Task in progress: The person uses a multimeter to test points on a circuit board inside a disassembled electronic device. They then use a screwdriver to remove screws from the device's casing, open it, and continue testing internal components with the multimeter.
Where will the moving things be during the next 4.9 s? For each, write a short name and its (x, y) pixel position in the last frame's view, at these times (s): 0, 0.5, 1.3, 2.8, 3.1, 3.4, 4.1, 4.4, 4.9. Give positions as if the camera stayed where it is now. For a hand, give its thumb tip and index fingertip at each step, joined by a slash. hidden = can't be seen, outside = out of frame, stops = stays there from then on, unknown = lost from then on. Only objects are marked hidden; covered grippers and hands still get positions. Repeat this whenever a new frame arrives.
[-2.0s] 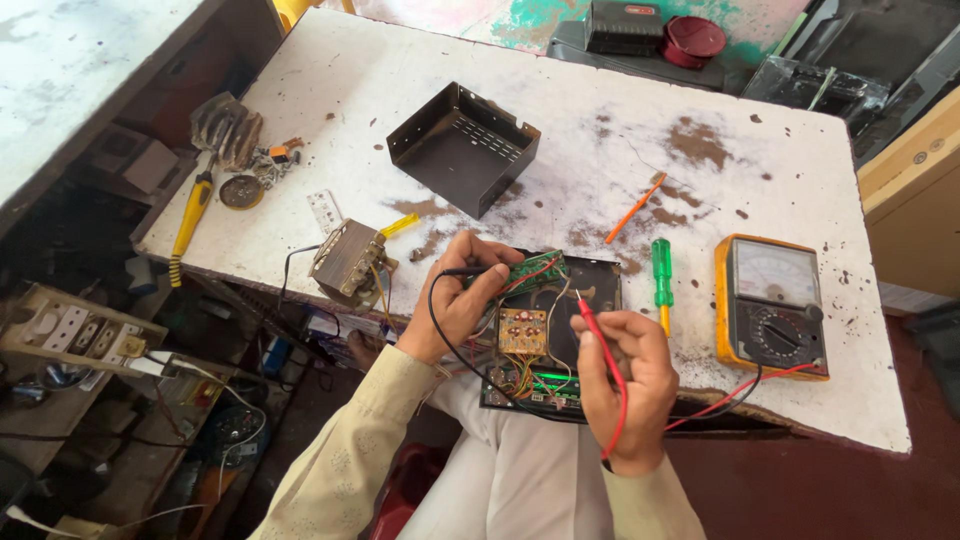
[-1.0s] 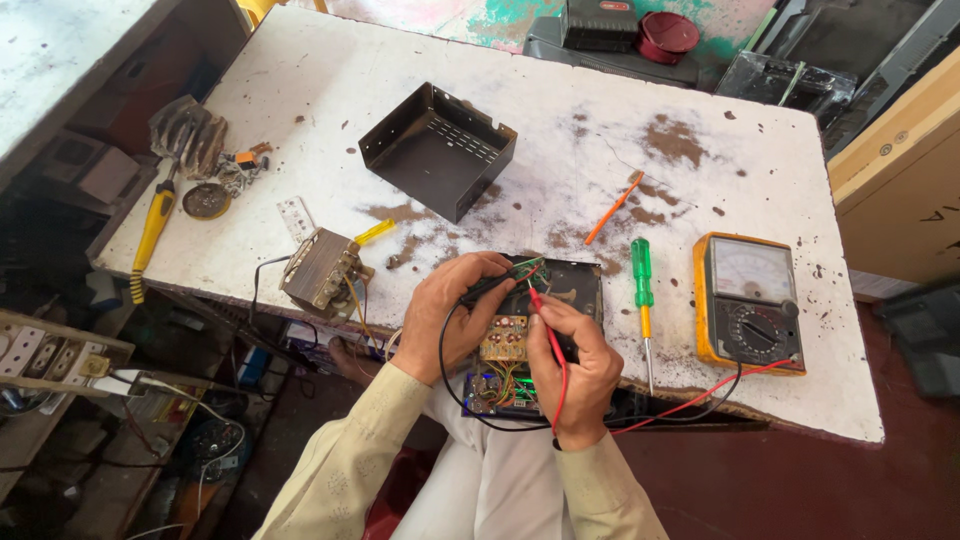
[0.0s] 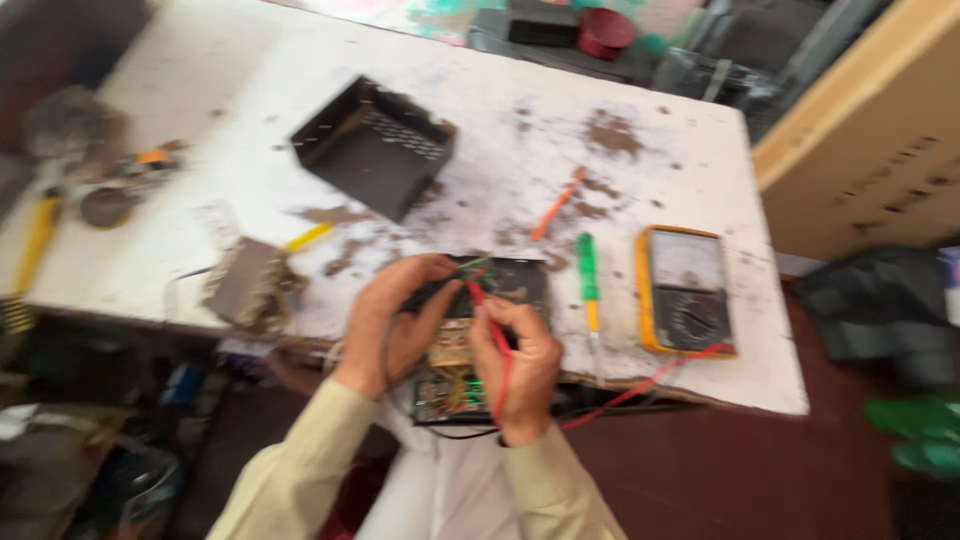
red multimeter probe: (487, 312) (485, 323) (484, 321) (489, 313) (607, 338) (569, 432) (548, 445) (556, 435) (583, 430)
left hand: (453, 287)/(444, 271) (450, 290)/(441, 285) (450, 290)/(440, 282) (449, 283)/(435, 273) (444, 283)/(430, 273) stops
right hand: (481, 311)/(489, 304) (478, 313)/(487, 308) (476, 311)/(486, 308) (483, 305)/(489, 299) (629, 351)/(621, 339) (577, 437)/(585, 419) (530, 443)/(544, 425) (537, 429)/(552, 417) (577, 426)/(581, 419)

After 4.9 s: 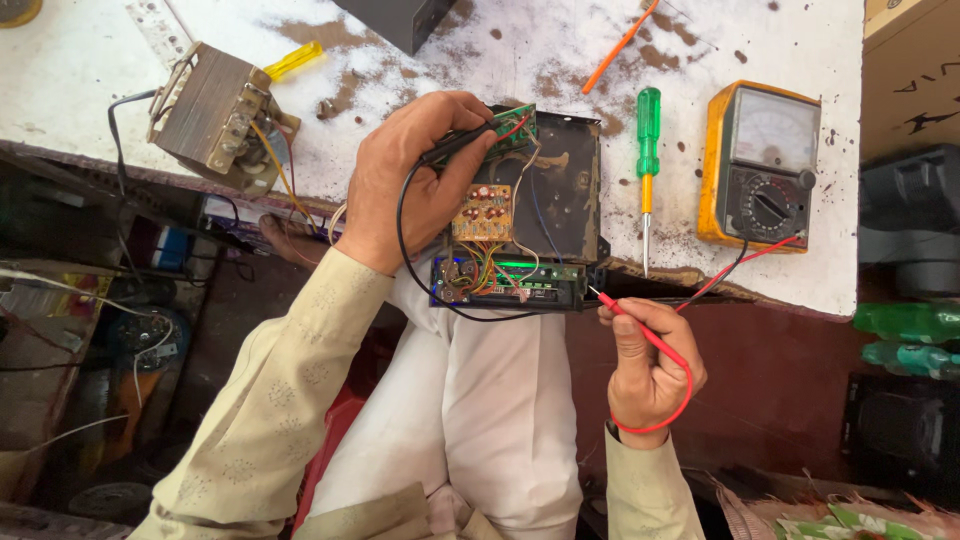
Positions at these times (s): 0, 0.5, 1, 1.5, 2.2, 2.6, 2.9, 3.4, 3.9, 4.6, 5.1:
red multimeter probe: (629, 318) (622, 323) (599, 325) (595, 319) (588, 317) (596, 324) (597, 323) (655, 314) (615, 326) (652, 354) (674, 382)
black multimeter probe: (456, 143) (456, 143) (455, 143) (456, 144) (451, 145) (448, 147) (450, 145) (457, 137) (455, 138) (451, 137) (398, 319)
green circuit board: (509, 125) (509, 126) (508, 126) (510, 126) (507, 124) (507, 128) (509, 127) (507, 121) (506, 119) (502, 121) (456, 144)
left hand: (489, 138)/(469, 127) (490, 140)/(473, 126) (488, 142)/(475, 131) (489, 142)/(475, 128) (483, 142)/(471, 128) (490, 142)/(478, 131) (491, 139)/(479, 130) (486, 134)/(471, 121) (482, 133)/(461, 122) (481, 136)/(458, 121) (426, 260)/(398, 269)
right hand: (623, 314)/(627, 306) (612, 315)/(619, 307) (586, 309)/(596, 301) (577, 303)/(590, 292) (574, 302)/(584, 292) (580, 308)/(589, 295) (579, 305)/(592, 294) (644, 302)/(650, 291) (599, 314)/(609, 304) (635, 332)/(645, 324) (652, 367)/(671, 349)

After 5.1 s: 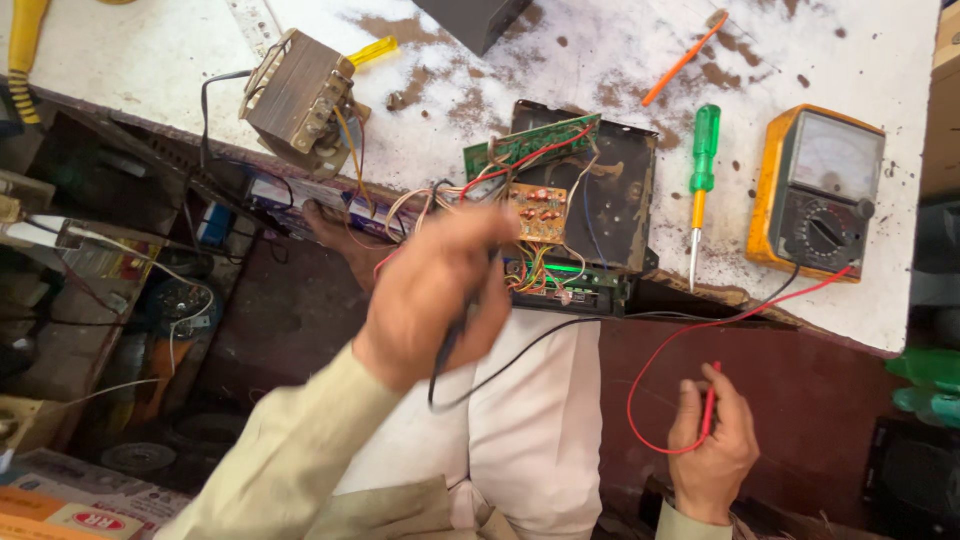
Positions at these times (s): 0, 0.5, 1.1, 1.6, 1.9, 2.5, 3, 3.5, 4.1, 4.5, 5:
red multimeter probe: (710, 402) (685, 384) hidden hidden hidden hidden hidden hidden hidden hidden hidden
black multimeter probe: (462, 312) (499, 412) (513, 405) stops
black front panel with LED display: (555, 287) (555, 287) (555, 287) (547, 291) (566, 307) (574, 297) stops
left hand: (505, 258)/(483, 264) (471, 418)/(501, 394) (507, 417)/(502, 391) (486, 315)/(470, 247) (495, 312)/(479, 287) (501, 269)/(483, 299) stops
right hand: (689, 385)/(709, 369) (661, 386)/(677, 358) (632, 343)/(646, 322) (611, 330)/(629, 291) (664, 315)/(649, 294) (664, 305)/(652, 285) (628, 307)/(642, 282) (628, 312)/(640, 292) stops

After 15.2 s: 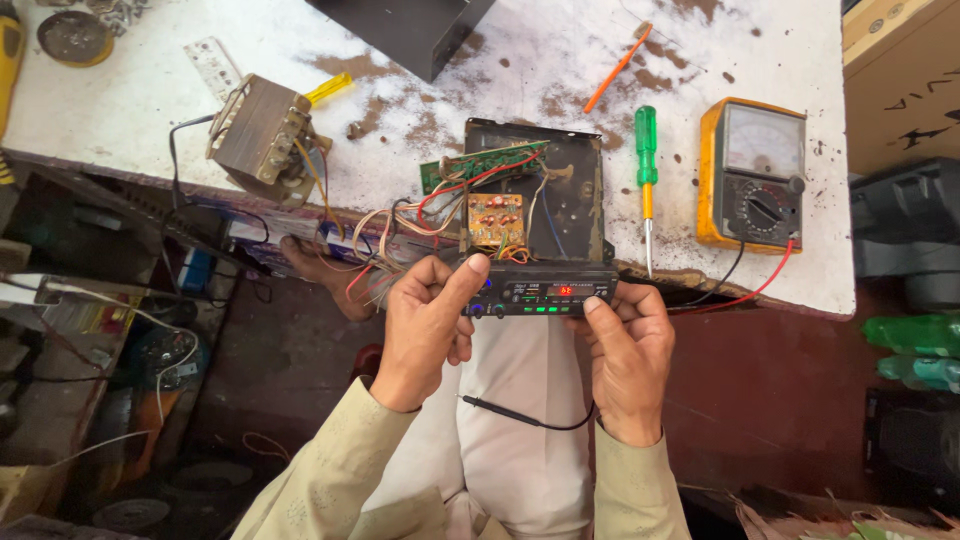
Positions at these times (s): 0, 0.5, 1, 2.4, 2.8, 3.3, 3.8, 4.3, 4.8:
black multimeter probe: (501, 411) (501, 411) (501, 411) (501, 411) (501, 411) (501, 411) (461, 383) (480, 395) (480, 395)
black front panel with LED display: (538, 293) (536, 300) (529, 291) hidden (513, 275) stops
yellow transformer wire: (319, 180) (319, 180) (319, 180) (319, 180) (319, 180) (325, 183) (302, 250) (315, 195) (344, 193)
left hand: (472, 262)/(457, 296) (472, 270)/(456, 297) (479, 302)/(456, 264) (250, 260)/(232, 247) (315, 259)/(319, 240) (342, 204)/(346, 183) (279, 247)/(281, 243) (284, 295)/(289, 282) (285, 289)/(279, 285)

